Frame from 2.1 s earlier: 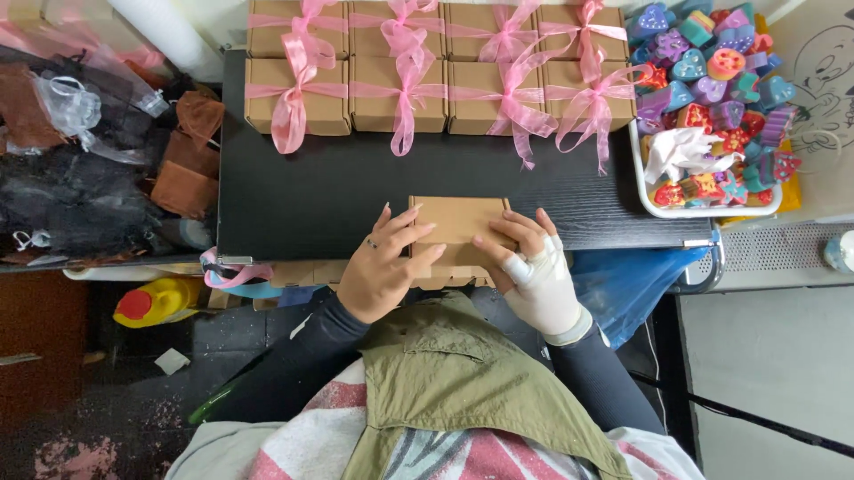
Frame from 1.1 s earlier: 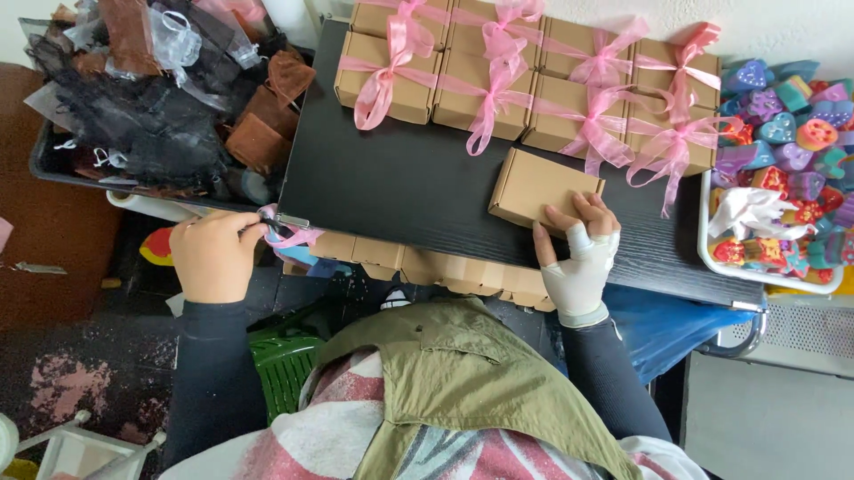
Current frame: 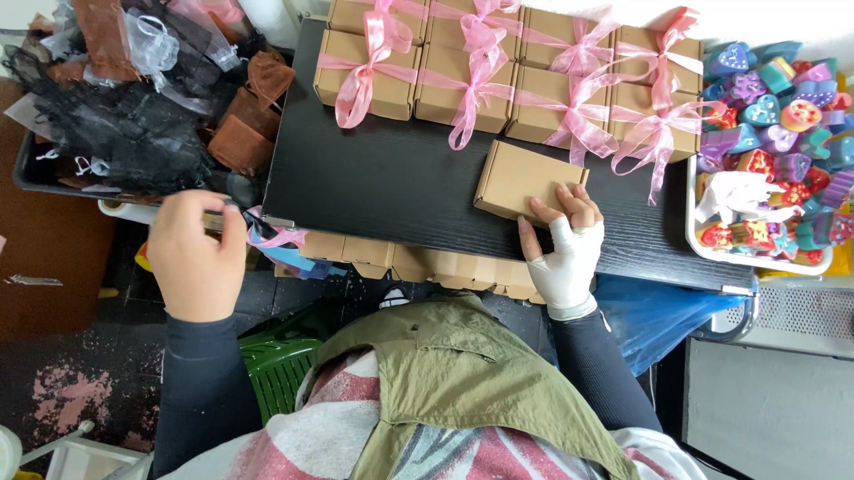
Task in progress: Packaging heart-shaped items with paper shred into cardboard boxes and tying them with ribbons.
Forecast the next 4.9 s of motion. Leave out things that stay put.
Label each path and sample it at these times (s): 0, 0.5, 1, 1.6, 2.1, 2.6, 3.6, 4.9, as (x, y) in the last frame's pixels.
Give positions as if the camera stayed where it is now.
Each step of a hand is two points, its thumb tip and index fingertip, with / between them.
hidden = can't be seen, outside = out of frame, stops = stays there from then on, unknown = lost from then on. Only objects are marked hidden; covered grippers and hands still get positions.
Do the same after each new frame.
small brown cardboard box: (530, 183) (530, 183) (530, 183) (530, 183) (530, 183) (530, 183) (493, 199) (476, 228)
black ribbon: (251, 219) (372, 265) (477, 274) (507, 276) (538, 263) (548, 272) (469, 245) (550, 255)
left hand: (237, 210)/(224, 218) (478, 308)/(488, 297) (470, 275)/(475, 255) (508, 274)/(529, 228) (441, 246)/(458, 195) (438, 259)/(459, 230) (449, 212)/(477, 202) (480, 224)/(438, 149)
right hand: (523, 222)/(535, 205) (479, 333)/(480, 232) (547, 306)/(546, 283) (511, 282)/(521, 286) (686, 281)/(659, 280) (649, 306)/(677, 275) (486, 253)/(545, 188) (590, 251)/(584, 265)

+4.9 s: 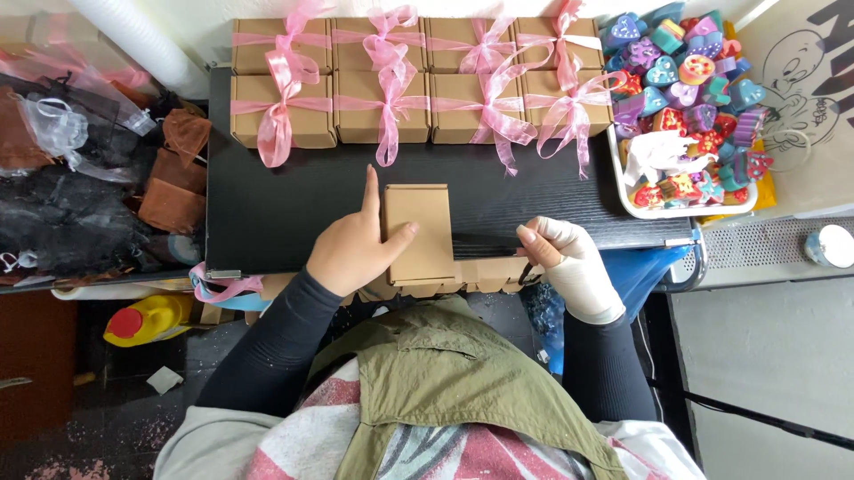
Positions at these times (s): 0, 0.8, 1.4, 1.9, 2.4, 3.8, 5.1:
small brown cardboard box: (419, 233) (413, 232) (420, 243) (416, 242) (416, 240) (437, 228) (462, 222)
black ribbon: (486, 245) (459, 242) (439, 239) (496, 242) (504, 237) (424, 257) (464, 230)
left hand: (414, 230)/(360, 165) (469, 276)/(515, 226) (436, 307)/(435, 189) (431, 300)/(447, 202) (431, 299)/(453, 236) (454, 228)/(447, 181) (437, 238)/(429, 197)
right hand: (521, 234)/(520, 249) (432, 256)/(420, 240) (470, 222)/(455, 220) (556, 196)/(538, 230) (568, 238)/(568, 196) (454, 209)/(473, 206) (514, 240)/(522, 241)

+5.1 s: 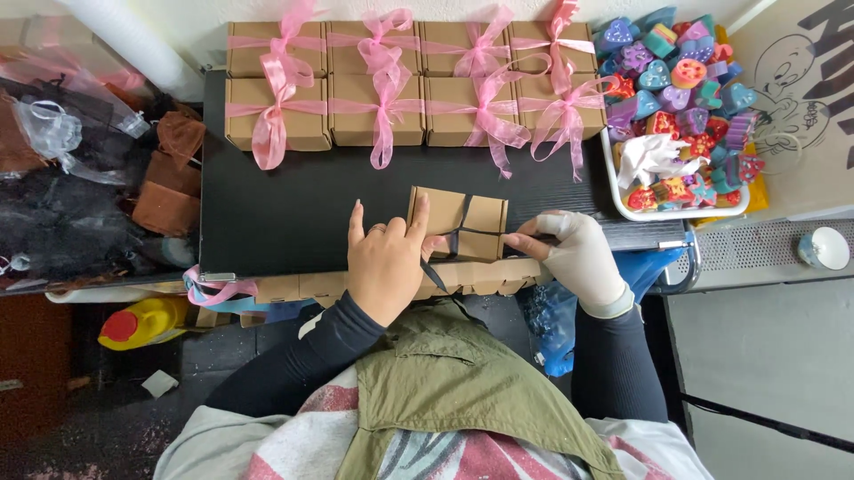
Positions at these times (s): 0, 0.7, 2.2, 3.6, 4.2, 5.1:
small brown cardboard box: (458, 224) (461, 242) (506, 208) (440, 224) stops
black ribbon: (459, 232) (458, 253) (488, 278) (443, 226) (453, 221) (446, 220)
left hand: (433, 240)/(424, 199) (423, 247)/(430, 205) (452, 295)/(469, 289) (423, 224)/(388, 198) (442, 224)/(403, 200) (387, 216)/(390, 199)
right hand: (509, 242)/(517, 242) (507, 267)/(498, 281) (557, 265)/(553, 290) (489, 212)/(488, 228) (495, 205)/(484, 226) (496, 202)/(485, 229)

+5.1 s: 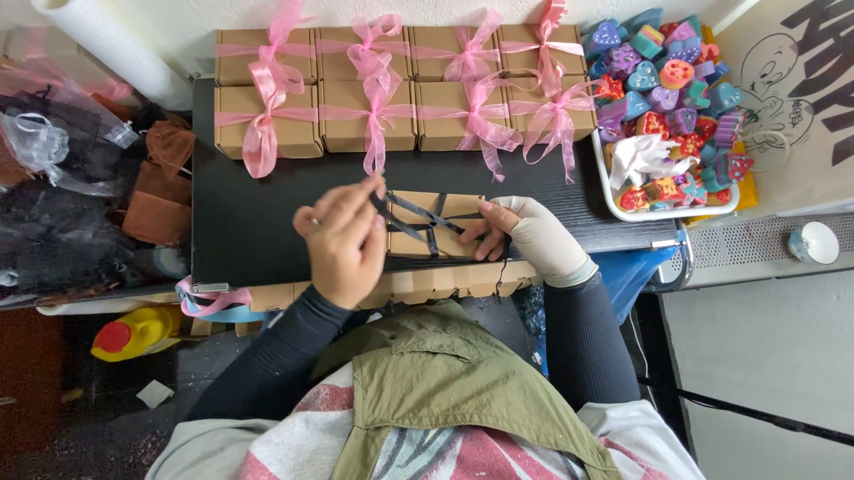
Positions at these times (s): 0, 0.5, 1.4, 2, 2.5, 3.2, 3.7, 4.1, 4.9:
black ribbon: (435, 221) (424, 219) (445, 218) (453, 221) (453, 214) (446, 218) (458, 224) (436, 223) (433, 224)
left hand: (376, 218)/(379, 202) (340, 171)/(321, 179) (454, 226)/(438, 219) (444, 224)/(437, 226) (446, 228)/(438, 227) (441, 220)/(431, 220) (454, 234)/(435, 210) (431, 229)/(425, 178) (405, 232)/(384, 241)
right hand: (485, 203)/(474, 230) (487, 202)/(475, 226) (460, 218)/(461, 237) (469, 188)/(488, 177) (452, 244)/(456, 228) (477, 243)/(468, 249) (521, 232)/(505, 224) (469, 260)/(478, 262) (461, 230)/(478, 232)

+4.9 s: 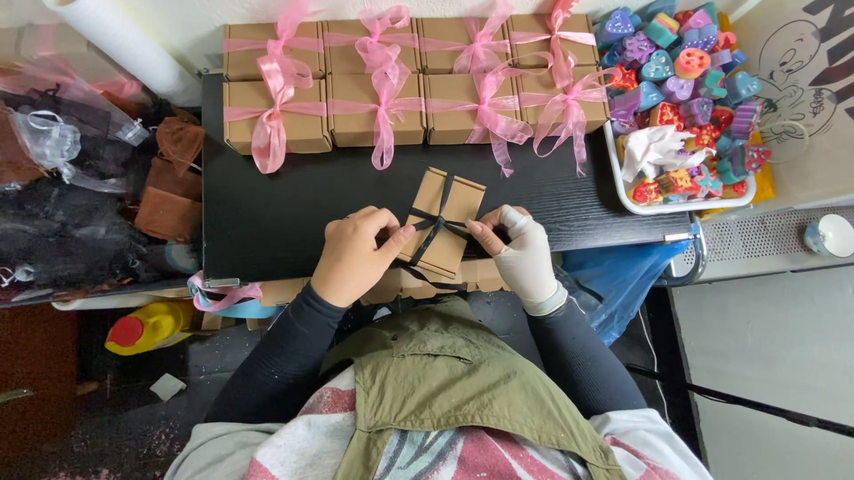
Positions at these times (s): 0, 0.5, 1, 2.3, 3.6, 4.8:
left hand: (411, 231)/(390, 239) (400, 225)/(388, 237) (404, 223)/(387, 235) (443, 273)/(418, 220) (371, 229)/(370, 211) (396, 249)/(394, 254)
right hand: (468, 228)/(485, 231) (476, 221)/(498, 223) (493, 243)/(452, 212) (482, 239)/(445, 217) (465, 230)/(442, 215) (467, 235)/(446, 220)

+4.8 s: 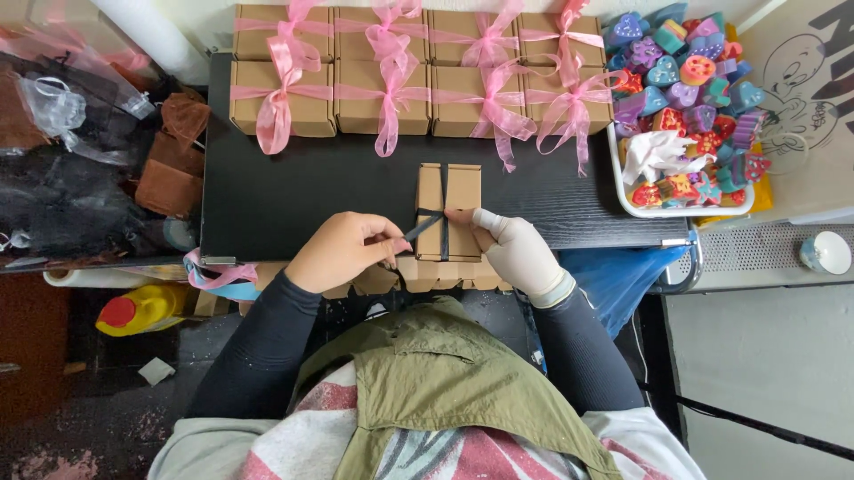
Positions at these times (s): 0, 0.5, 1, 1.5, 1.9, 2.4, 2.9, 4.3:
small brown cardboard box: (448, 212) (446, 215) (447, 216) (453, 220) (458, 224) (449, 223) (458, 241) (464, 235)
black ribbon: (435, 219) (445, 218) (446, 214) (452, 220) (468, 226) (459, 234) (457, 253) (461, 240)
left hand: (401, 242)/(399, 246) (433, 238)/(457, 217) (444, 222)/(455, 208) (441, 216)/(430, 215) (457, 228)/(467, 203) (450, 226)/(470, 222) (463, 240)/(470, 238) (410, 238)/(398, 225)
right hand: (473, 230)/(452, 214) (475, 236)/(457, 219) (471, 237)/(457, 220) (493, 226)/(499, 204) (532, 211)/(530, 228) (455, 276)/(463, 268) (479, 239)/(486, 237) (517, 231)/(522, 233)

